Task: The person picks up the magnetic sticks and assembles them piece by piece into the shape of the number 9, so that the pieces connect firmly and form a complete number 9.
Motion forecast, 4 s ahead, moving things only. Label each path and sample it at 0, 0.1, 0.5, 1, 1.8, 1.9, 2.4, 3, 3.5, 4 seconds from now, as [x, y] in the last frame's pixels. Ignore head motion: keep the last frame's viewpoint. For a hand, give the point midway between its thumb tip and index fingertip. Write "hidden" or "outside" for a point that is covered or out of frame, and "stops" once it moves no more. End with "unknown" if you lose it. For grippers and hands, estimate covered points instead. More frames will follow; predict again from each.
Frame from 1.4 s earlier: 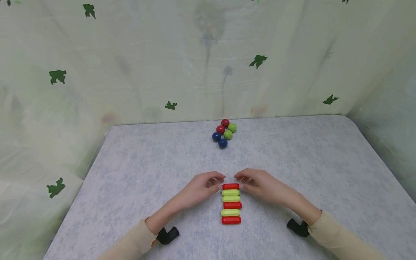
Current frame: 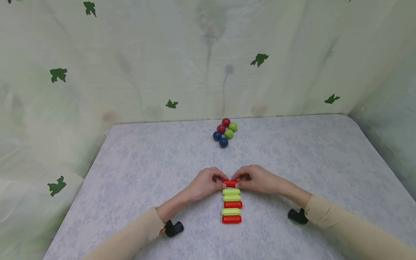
red magnetic stick: [231, 183] [231, 183] [230, 178] [227, 163] [225, 154] stops
blue magnetic ball: [224, 142] [224, 142] [224, 142] [224, 142] [224, 142] [224, 142] [224, 142] [224, 143] [232, 145] [238, 151]
left hand: [220, 183] [220, 183] [220, 178] [218, 163] [217, 155] stops
right hand: [228, 184] [228, 184] [227, 179] [225, 163] [223, 154] [224, 153] [220, 141] [217, 144] [225, 144] [230, 151]

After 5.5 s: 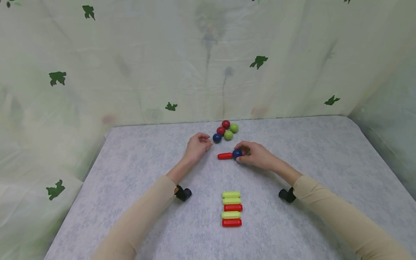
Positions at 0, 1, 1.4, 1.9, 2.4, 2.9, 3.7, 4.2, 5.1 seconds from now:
blue magnetic ball: [217, 138] [217, 138] [216, 143] [212, 145] [210, 151] [211, 155] stops
left hand: [205, 141] [212, 138] [211, 142] [206, 144] [204, 151] [205, 155] [208, 156] [209, 155] [213, 168]

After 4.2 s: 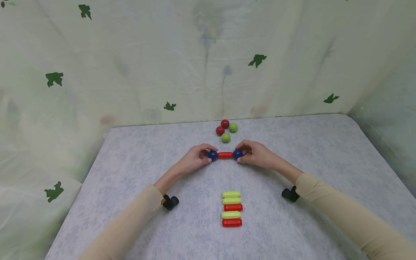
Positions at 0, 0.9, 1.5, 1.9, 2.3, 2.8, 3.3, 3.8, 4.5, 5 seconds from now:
yellow-green magnetic stick: [231, 194] [231, 194] [232, 194] [232, 192] [232, 191] [228, 189] [218, 178] [211, 171] stops
left hand: [208, 155] [212, 167] [228, 192] [228, 193] [229, 192] [224, 188] [213, 175] [206, 168] [206, 165] [206, 165]

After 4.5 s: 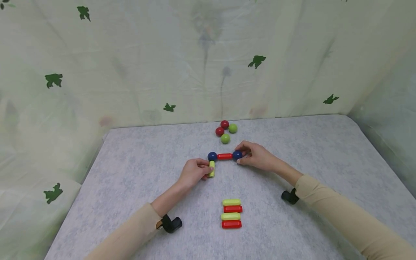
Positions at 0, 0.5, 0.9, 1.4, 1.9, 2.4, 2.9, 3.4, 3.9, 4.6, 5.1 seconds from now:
green magnetic ball: [226, 139] [226, 139] [226, 139] [226, 139] [226, 139] [226, 139] [226, 139] [222, 140] [220, 139] [208, 141] [202, 152]
left hand: [206, 166] [205, 166] [201, 161] [200, 150] [206, 140] [215, 134] [221, 138] [217, 140] [216, 138] [204, 140] [197, 152]

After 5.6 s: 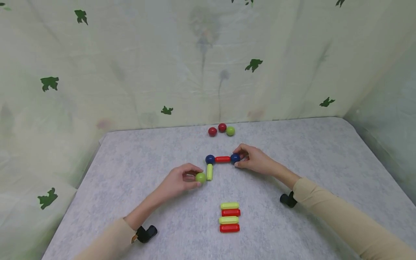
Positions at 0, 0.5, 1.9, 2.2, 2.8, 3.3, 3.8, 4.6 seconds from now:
green magnetic ball: [201, 178] [206, 184] [206, 185] [206, 185] [208, 184] [208, 184] stops
left hand: [196, 178] [201, 185] [201, 183] [201, 183] [202, 184] stops
right hand: [228, 159] [228, 159] [206, 174] stops

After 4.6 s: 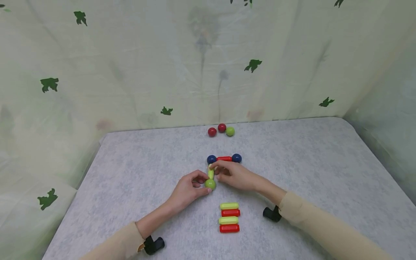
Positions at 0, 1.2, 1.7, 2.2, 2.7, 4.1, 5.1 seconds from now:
yellow-green magnetic stick: [229, 207] [229, 206] [227, 204] [225, 195] [224, 188] stops
right hand: [208, 174] [221, 203] [220, 204] [219, 195] [217, 187] [218, 191] [221, 213]

